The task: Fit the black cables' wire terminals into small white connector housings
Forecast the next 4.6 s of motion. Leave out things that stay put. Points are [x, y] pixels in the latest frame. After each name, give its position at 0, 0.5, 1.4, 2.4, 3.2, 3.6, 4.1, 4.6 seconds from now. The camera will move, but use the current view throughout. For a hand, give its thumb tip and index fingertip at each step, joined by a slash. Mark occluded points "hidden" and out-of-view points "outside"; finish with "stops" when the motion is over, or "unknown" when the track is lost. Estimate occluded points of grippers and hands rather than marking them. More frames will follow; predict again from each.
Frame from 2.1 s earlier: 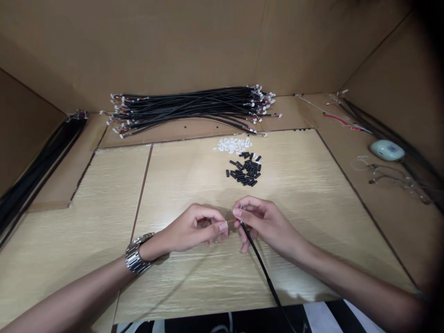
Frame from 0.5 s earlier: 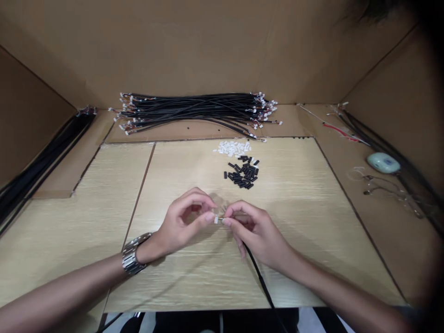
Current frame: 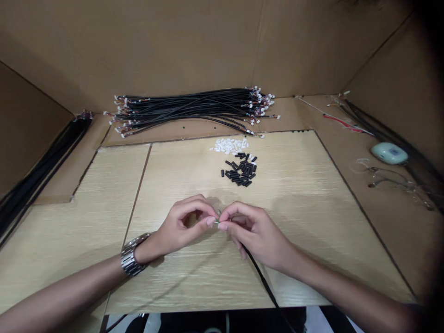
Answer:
small white connector housing: [214, 223] [210, 230] [215, 223] [215, 224] [219, 226] [219, 234] stops
left hand: [214, 220]/[217, 219] [216, 222]/[217, 216] [212, 225]/[215, 222] [212, 228]/[217, 219] [219, 227]/[223, 229] [219, 236]/[220, 240] [218, 235]/[217, 241] [218, 232]/[218, 236]
right hand: [219, 225]/[221, 227] [216, 227]/[220, 228] [222, 219]/[222, 224] [224, 223]/[224, 229] [231, 226]/[225, 228] [228, 230]/[224, 234] [230, 235]/[222, 233] [227, 233]/[226, 234]

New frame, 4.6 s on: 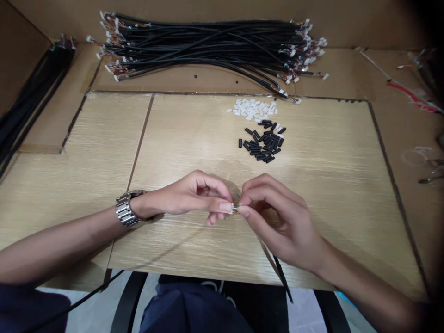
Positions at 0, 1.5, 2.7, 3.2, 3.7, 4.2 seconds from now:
black cable: [280, 268] [279, 273] [271, 267] [264, 262] [266, 256] [268, 256]
small white connector housing: [230, 208] [232, 206] [232, 205] [227, 217] [235, 204] [237, 200]
left hand: [232, 209]/[230, 213] [234, 207]/[226, 209] [234, 207]/[231, 207] [236, 201]/[231, 207] [235, 205]/[235, 203] [238, 204]/[234, 216]
right hand: [242, 212]/[242, 213] [241, 211]/[238, 210] [241, 210]/[241, 215] [235, 219]/[239, 226] [239, 209]/[241, 214] [242, 208]/[243, 211]

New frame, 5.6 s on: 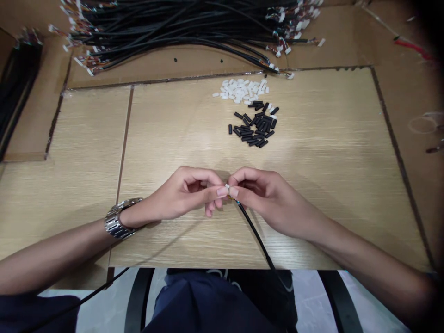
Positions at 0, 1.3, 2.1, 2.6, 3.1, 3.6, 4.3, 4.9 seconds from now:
black cable: [261, 244] [264, 245] [258, 238] [258, 237] [255, 241] [259, 244] [264, 249] [270, 256]
small white connector housing: [227, 187] [220, 186] [215, 183] [216, 182] [216, 179] [219, 180] [221, 188] [220, 191]
left hand: [228, 193]/[226, 204] [218, 192]/[224, 189] [217, 189]/[217, 190] [218, 188]/[216, 189] [219, 182]/[212, 189] [220, 184]/[214, 192] [218, 192]/[223, 187] [216, 180]/[207, 211]
right hand: [225, 190]/[229, 196] [223, 191]/[227, 196] [227, 180]/[228, 187] [230, 179]/[234, 187] [229, 183]/[228, 189] [233, 189]/[230, 195] [234, 195]/[228, 195] [235, 198]/[227, 202]

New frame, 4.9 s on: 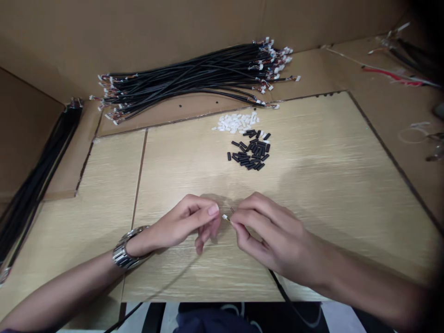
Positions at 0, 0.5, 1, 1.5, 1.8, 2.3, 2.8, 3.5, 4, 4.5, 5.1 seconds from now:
black cable: [278, 284] [275, 287] [273, 305] [272, 294] [271, 283] [276, 280] [274, 277] [268, 273] [271, 284] [268, 287] [265, 281]
small white connector housing: [225, 217] [224, 226] [223, 233] [223, 231] [224, 233] [226, 236] [227, 236] [224, 227] [222, 220] [217, 212] [220, 212]
left hand: [220, 207]/[214, 237] [224, 225]/[216, 241] [225, 234]/[220, 251] [225, 234]/[222, 251] [227, 235]/[225, 252] [229, 240]/[227, 260] [230, 241]/[225, 260] [225, 232]/[232, 230] [221, 225]/[222, 230] [229, 229]/[219, 235] [223, 215]/[223, 227]
right hand: [239, 224]/[233, 228] [240, 235]/[234, 242] [245, 269]/[239, 272] [240, 242]/[234, 251] [239, 240]/[236, 250] [237, 238]/[240, 252] [238, 238]/[240, 254] [234, 226]/[241, 237] [234, 221]/[228, 225] [233, 228]/[229, 229] [233, 222]/[229, 226]

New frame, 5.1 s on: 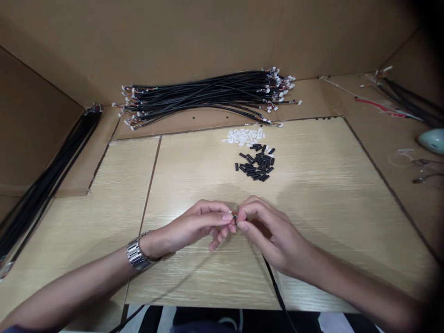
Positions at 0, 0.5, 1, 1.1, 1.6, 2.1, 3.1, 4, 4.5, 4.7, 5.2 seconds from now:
black cable: [273, 280] [283, 291] [288, 287] [287, 287] [286, 286] [275, 273] [273, 277] [272, 281] [264, 267] [264, 268] [261, 269]
small white connector housing: [231, 216] [229, 228] [232, 225] [231, 226] [231, 225] [231, 219] [234, 227] [235, 228] [228, 216] [228, 219] [225, 213]
left hand: [234, 219]/[233, 230] [233, 231]/[238, 249] [236, 227]/[240, 246] [236, 227]/[237, 249] [234, 227]/[234, 249] [234, 222]/[239, 238] [237, 229]/[239, 244] [237, 230]/[241, 247] [231, 217]/[235, 235] [231, 219]/[236, 238] [227, 213]/[231, 229]
right hand: [243, 225]/[240, 229] [243, 232]/[243, 238] [247, 228]/[246, 237] [247, 228]/[245, 237] [247, 229]/[244, 236] [241, 217]/[242, 221] [242, 225]/[240, 233] [245, 231]/[241, 233] [248, 201]/[251, 209] [243, 212]/[240, 206] [241, 220]/[236, 224]

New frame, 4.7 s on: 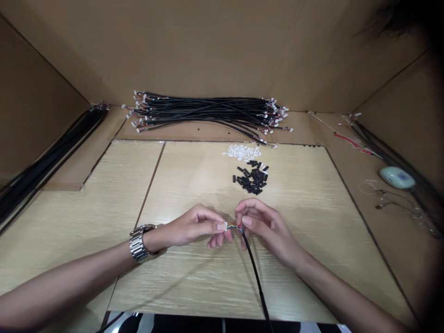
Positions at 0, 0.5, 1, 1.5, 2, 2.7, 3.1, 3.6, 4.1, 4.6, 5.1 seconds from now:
black cable: [256, 273] [254, 273] [274, 281] [278, 285] [277, 285] [276, 285] [277, 283] [276, 284] [279, 291] [281, 296] [281, 297]
small white connector housing: [225, 226] [224, 220] [231, 227] [232, 224] [231, 220] [231, 223] [231, 224] [230, 227] [228, 229] [229, 234] [231, 230]
left hand: [229, 226]/[231, 245] [226, 220]/[228, 236] [226, 233]/[234, 223] [232, 223]/[231, 226] [232, 223]/[229, 228] [227, 231]/[230, 229] [226, 227]/[231, 224] [225, 230]/[232, 230] [223, 231]/[230, 225] [231, 234]/[230, 241] [225, 233]/[233, 231]
right hand: [241, 220]/[237, 214] [239, 227]/[233, 230] [236, 227]/[234, 235] [235, 225]/[235, 227] [239, 223]/[239, 230] [235, 228]/[234, 229] [238, 224]/[236, 226] [234, 228]/[234, 232] [234, 226]/[235, 234] [240, 240]/[239, 243] [241, 233]/[239, 236]

